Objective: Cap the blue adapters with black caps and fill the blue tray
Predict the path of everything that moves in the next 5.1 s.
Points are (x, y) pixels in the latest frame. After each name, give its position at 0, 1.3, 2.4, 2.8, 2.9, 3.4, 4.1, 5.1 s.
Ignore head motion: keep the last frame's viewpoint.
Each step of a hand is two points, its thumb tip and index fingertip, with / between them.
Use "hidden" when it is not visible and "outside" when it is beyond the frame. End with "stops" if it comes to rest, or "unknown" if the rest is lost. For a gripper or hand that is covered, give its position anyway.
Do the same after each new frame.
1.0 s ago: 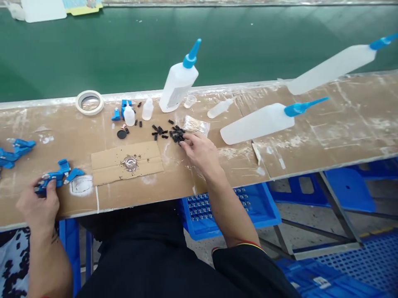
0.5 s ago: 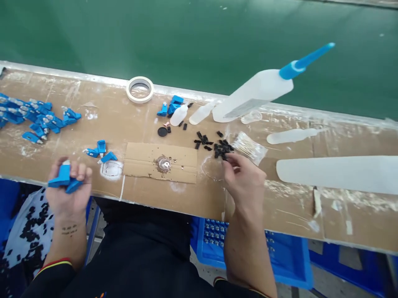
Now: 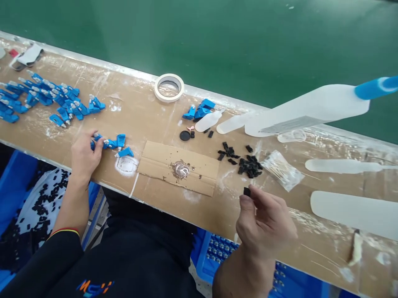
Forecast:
blue plastic adapter: (93, 145) (162, 202) (165, 199) (166, 210) (162, 206) (140, 185) (137, 183) (150, 183)
blue plastic adapter: (99, 139) (104, 145) stops
small black cap: (247, 192) (191, 208) (186, 205) (187, 213) (185, 211) (204, 210) (189, 172) (186, 170)
left hand: (102, 140)/(97, 129) (181, 205)/(185, 199) (187, 202)/(188, 204) (193, 224)/(187, 212) (189, 219)/(191, 208) (145, 179)/(146, 169) (125, 169)/(147, 166) (150, 179)/(151, 176)
right hand: (241, 194)/(247, 186) (194, 212)/(195, 213) (186, 209)/(184, 204) (190, 214)/(183, 211) (187, 213)/(182, 209) (202, 216)/(207, 211) (195, 177)/(190, 174) (193, 175)/(185, 174)

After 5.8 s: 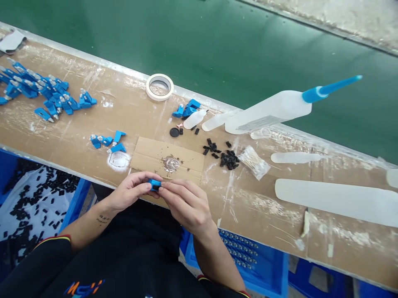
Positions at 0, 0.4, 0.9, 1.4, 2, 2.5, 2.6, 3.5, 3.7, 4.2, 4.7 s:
blue plastic adapter: (155, 185) (156, 191) (160, 195) (190, 217) hidden hidden hidden hidden hidden hidden hidden
blue tray with rows of adapters: (238, 254) (238, 254) (238, 254) (238, 254) (238, 254) (238, 254) (238, 254) (246, 244) (246, 246) (241, 243) hidden
left hand: (153, 184)/(161, 180) (160, 195)/(163, 189) (163, 202)/(167, 197) (174, 217)/(212, 235) (191, 215)/(211, 221) (193, 210)/(209, 216) (195, 211)/(210, 219) (167, 186)/(164, 179) (167, 187)/(163, 179) (166, 185)/(163, 181) (165, 184)/(164, 183)
right hand: (165, 192)/(155, 192) (164, 196)/(160, 194) (167, 199)/(170, 189) (207, 226)/(197, 223) (284, 275)/(278, 272) (260, 251)/(265, 257) (264, 251)/(268, 256) (233, 252)/(245, 260) (235, 254)/(244, 260) (233, 253)/(238, 257) unknown

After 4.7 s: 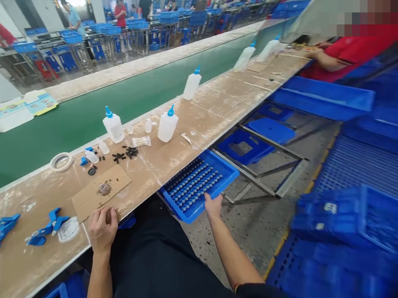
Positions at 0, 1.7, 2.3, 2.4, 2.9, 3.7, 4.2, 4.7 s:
left hand: (112, 210)/(112, 210) (116, 213)/(111, 215) (111, 212)/(108, 214) (110, 213)/(107, 214) (108, 216)/(106, 216) (109, 217)/(105, 218) stops

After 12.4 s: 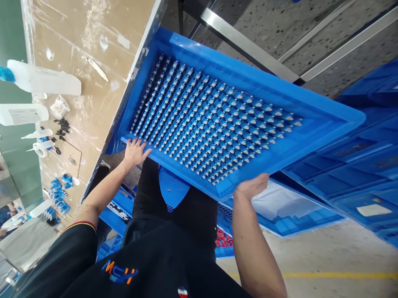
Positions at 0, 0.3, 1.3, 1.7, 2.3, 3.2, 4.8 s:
blue tray with rows of adapters: (208, 118) (209, 119) (212, 118) (209, 115) (206, 114) (201, 113) (199, 109)
left hand: (151, 150)/(147, 143) (159, 154)/(156, 147) (160, 153)/(156, 145) (170, 161)/(167, 152) (181, 166)/(177, 157) (196, 176)/(190, 165) (222, 189)/(217, 177)

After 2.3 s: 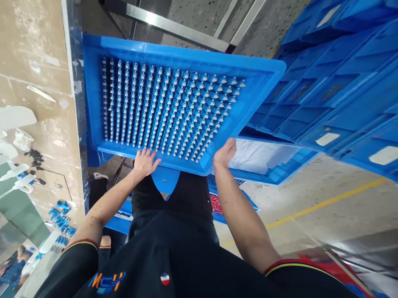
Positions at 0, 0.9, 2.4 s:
left hand: (160, 159)/(156, 151) (176, 164)/(170, 155) (203, 167)/(197, 158)

